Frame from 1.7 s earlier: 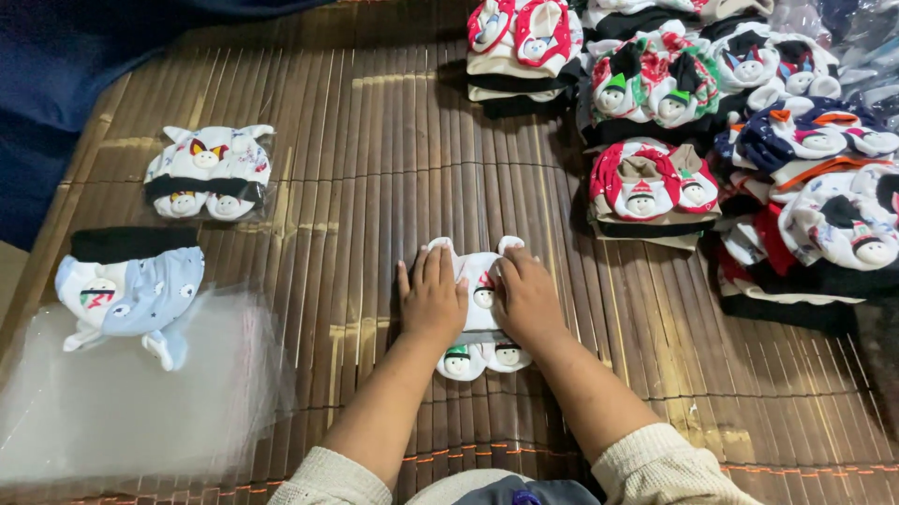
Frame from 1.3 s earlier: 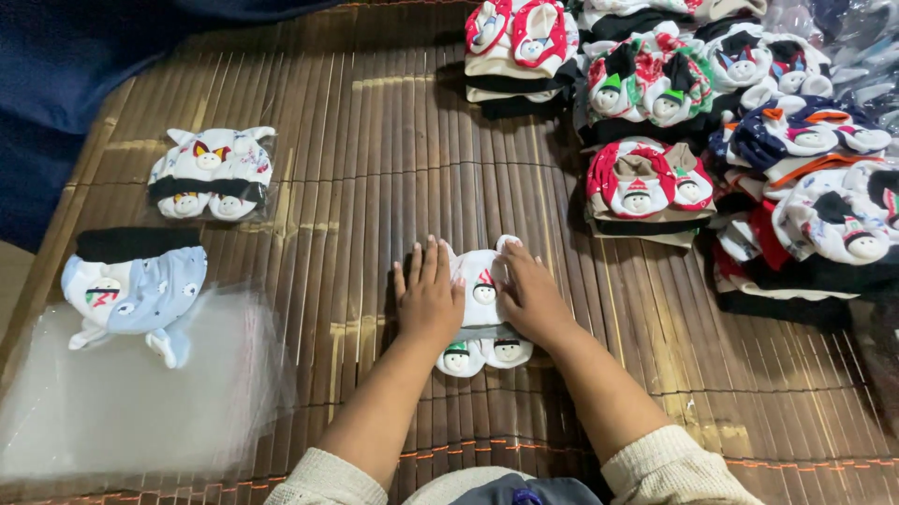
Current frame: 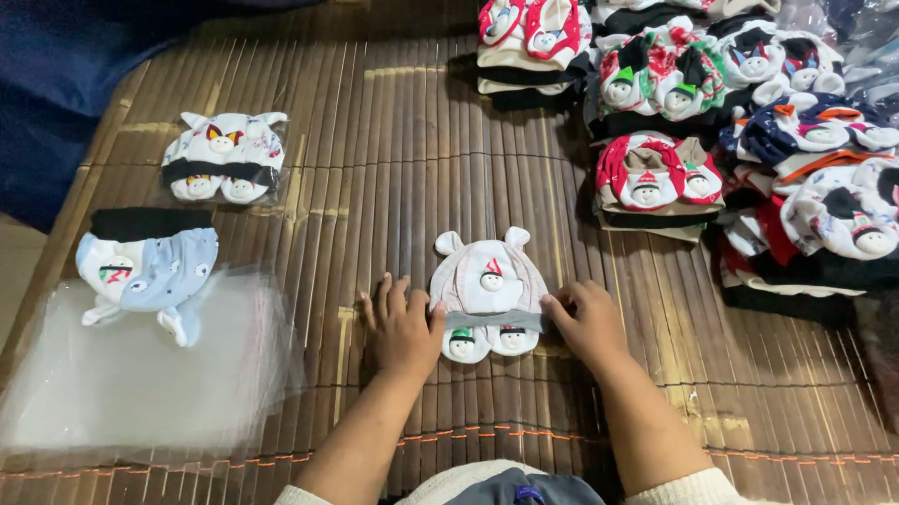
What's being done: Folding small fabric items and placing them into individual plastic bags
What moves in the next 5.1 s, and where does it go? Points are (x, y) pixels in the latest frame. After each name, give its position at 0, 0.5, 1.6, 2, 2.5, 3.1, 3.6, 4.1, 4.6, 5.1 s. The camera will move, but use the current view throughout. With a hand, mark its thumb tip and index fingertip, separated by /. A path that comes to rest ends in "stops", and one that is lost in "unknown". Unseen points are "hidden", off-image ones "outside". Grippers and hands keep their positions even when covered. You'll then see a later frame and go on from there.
white eared baby hat and booties set: (489, 295) (486, 294) (488, 296) (487, 297) (487, 299) (484, 300) (481, 298) (474, 308) (483, 303) (483, 303)
left hand: (442, 305)/(425, 302) (422, 305)/(416, 304) (436, 326)/(422, 324) (450, 325)/(451, 320) (446, 331)/(447, 330) (469, 304)/(460, 302) (476, 311)/(470, 264) (409, 346)/(385, 300) (261, 392)/(232, 353) (268, 359)/(256, 321)
right hand: (546, 302)/(561, 304) (548, 302)/(561, 301) (547, 333)/(554, 326) (528, 341)/(527, 326) (537, 342)/(534, 332) (515, 319)/(513, 303) (481, 311)/(487, 268) (480, 326)/(488, 278) (401, 350)/(401, 292) (287, 372)/(272, 340)

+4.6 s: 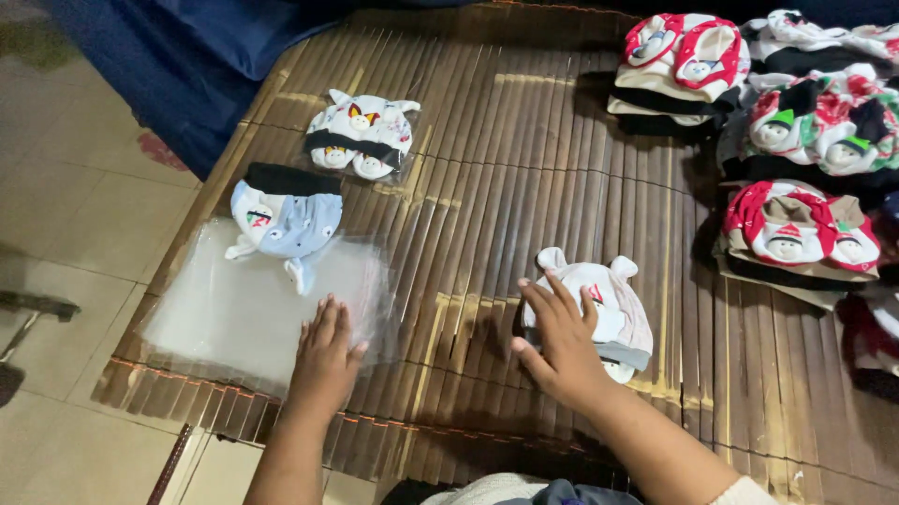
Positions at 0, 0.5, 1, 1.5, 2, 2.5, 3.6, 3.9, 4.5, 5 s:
white eared baby hat and booties set: (597, 314) (597, 314) (597, 314) (597, 314) (597, 314) (591, 313) (645, 331) (657, 331) (647, 309) (651, 323)
clear plastic bag: hidden (304, 316) (385, 311) (487, 304) (474, 274) (473, 276) (491, 277) stops
left hand: (361, 348)/(345, 307) (377, 320)/(374, 283) (359, 265)/(335, 235) (505, 324)/(493, 277) (538, 334)/(533, 287) (540, 330)/(533, 284) (522, 336)/(544, 303) (601, 363)/(627, 341) (601, 352)/(605, 344) (601, 350)/(606, 347)
right hand: (512, 341)/(521, 285) (405, 336)/(390, 303) (455, 302)/(449, 287) (552, 337)/(549, 297) (633, 331)/(649, 329) (610, 338)/(638, 308) (678, 325)/(695, 310) (669, 329)/(690, 316) (649, 334)/(648, 310) (613, 371)/(626, 329)

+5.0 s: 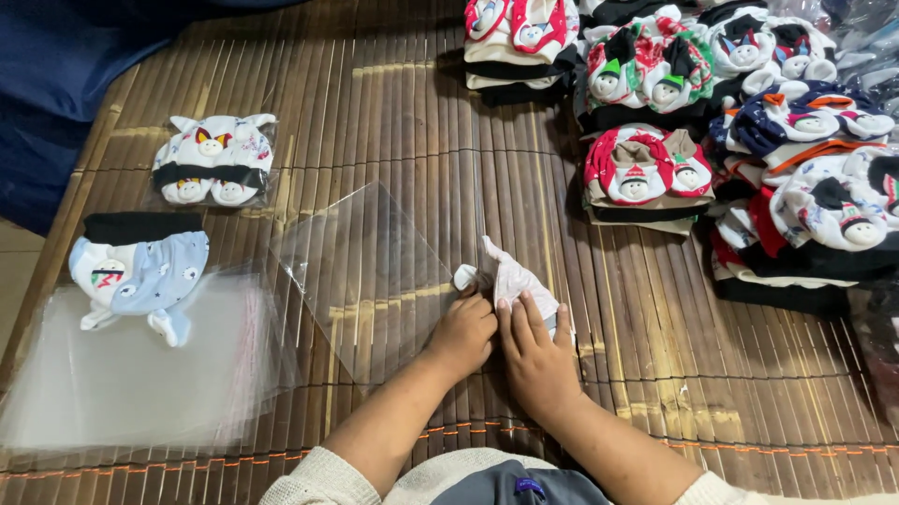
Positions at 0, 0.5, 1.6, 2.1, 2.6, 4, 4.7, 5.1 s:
white eared baby hat and booties set: (520, 292) (519, 290) (512, 287) (513, 285) (516, 288) (497, 323) (501, 296) (496, 296)
clear plastic bag: (367, 281) (367, 281) (378, 268) (394, 269) (399, 266) (417, 237) (402, 244) (399, 246)
left hand: (494, 327)/(498, 323) (497, 321)/(500, 314) (399, 355)/(401, 332) (396, 358)/(407, 338) (380, 343)/(393, 313) (435, 315)/(438, 297) (448, 320)/(458, 298) (455, 323)/(471, 294)
right hand: (505, 345)/(506, 302) (509, 334)/(508, 299) (514, 332)/(511, 293) (523, 322)/(516, 287) (535, 337)/(529, 287) (540, 359)/(523, 311) (529, 338)/(530, 298) (522, 348)/(524, 300)

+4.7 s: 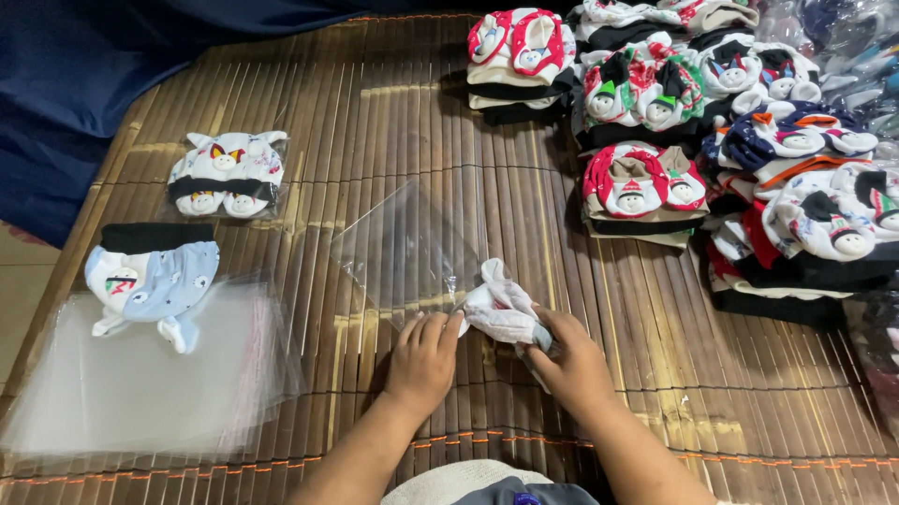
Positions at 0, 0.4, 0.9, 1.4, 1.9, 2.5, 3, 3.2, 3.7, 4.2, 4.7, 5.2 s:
white eared baby hat and booties set: (503, 310) (498, 310) (492, 313) (485, 323) (492, 305) (481, 304) (470, 286) (470, 293) (479, 293) (459, 279) stops
clear plastic bag: (407, 260) (405, 261) (397, 261) (400, 265) (439, 276) (463, 287) (473, 295) stops
left hand: (451, 334)/(461, 312) (459, 337)/(474, 309) (452, 331)/(454, 301) (446, 331)/(450, 293) (487, 341)/(493, 308) (510, 359)/(515, 315) (533, 380)/(546, 337) (528, 378)/(540, 333) (530, 382)/(550, 345) (533, 389)/(553, 351) (530, 389)/(551, 353) (505, 391)/(517, 341)
right hand: (531, 352)/(532, 313) (524, 362)/(526, 315) (515, 364)/(519, 315) (512, 375)/(522, 304) (526, 356)/(535, 311) (522, 372)/(529, 311) (506, 342)/(520, 296) (501, 336)/(517, 290) (507, 375)/(486, 333) (469, 347)/(455, 303) (460, 347)/(439, 322) (526, 400)/(494, 349)

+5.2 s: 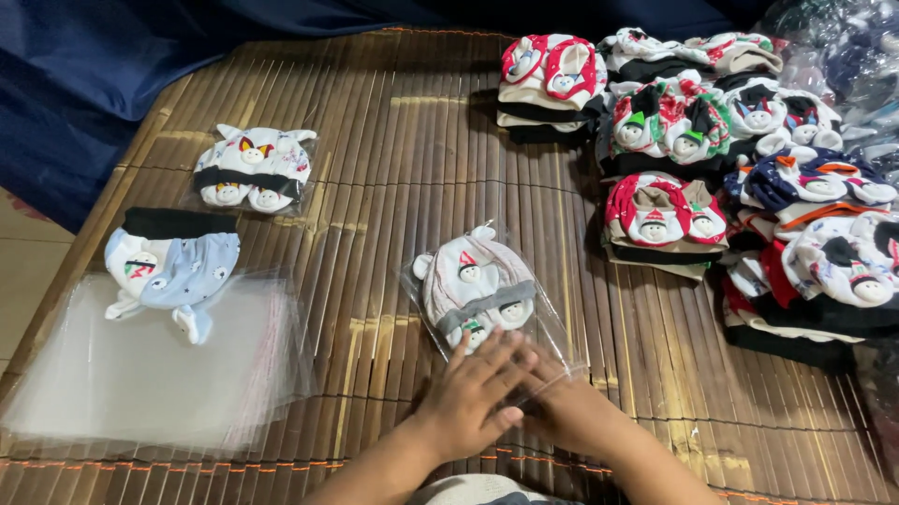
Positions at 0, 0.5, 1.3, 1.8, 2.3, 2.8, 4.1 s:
left hand: (518, 404)/(533, 355) (433, 350)/(406, 310) (416, 329)/(411, 296) (421, 314)/(413, 283) (420, 305)/(415, 275) (477, 296)/(480, 251) (476, 290)/(460, 243)
right hand: (532, 415)/(504, 363) (599, 333)/(594, 349) (556, 350)/(562, 361) (543, 310)/(543, 319) (553, 310)/(560, 311) (485, 288)/(493, 251) (494, 277)/(500, 248)

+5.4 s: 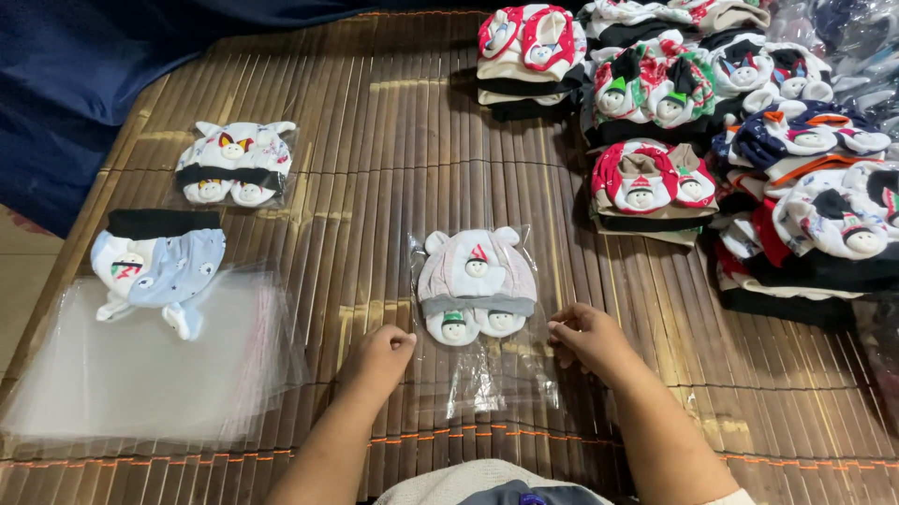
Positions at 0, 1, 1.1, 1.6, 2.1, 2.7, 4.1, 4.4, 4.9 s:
clear plastic bag: (480, 316) (481, 315) (481, 315) (478, 307) (476, 301) (481, 280) stops
left hand: (413, 345)/(407, 347) (415, 351)/(410, 351) (416, 352)/(411, 352) (407, 339)/(411, 337) (400, 332)/(407, 331) (409, 322)/(413, 323) (419, 325)/(411, 330) (415, 331)/(410, 333) (416, 295)/(406, 298)
right hand: (555, 329)/(555, 323) (549, 340)/(549, 339) (549, 341)/(548, 338) (555, 333)/(553, 330) (553, 326)/(549, 325) (563, 319)/(563, 317) (550, 322)/(557, 325) (551, 324)/(558, 328) (548, 281)/(555, 286)

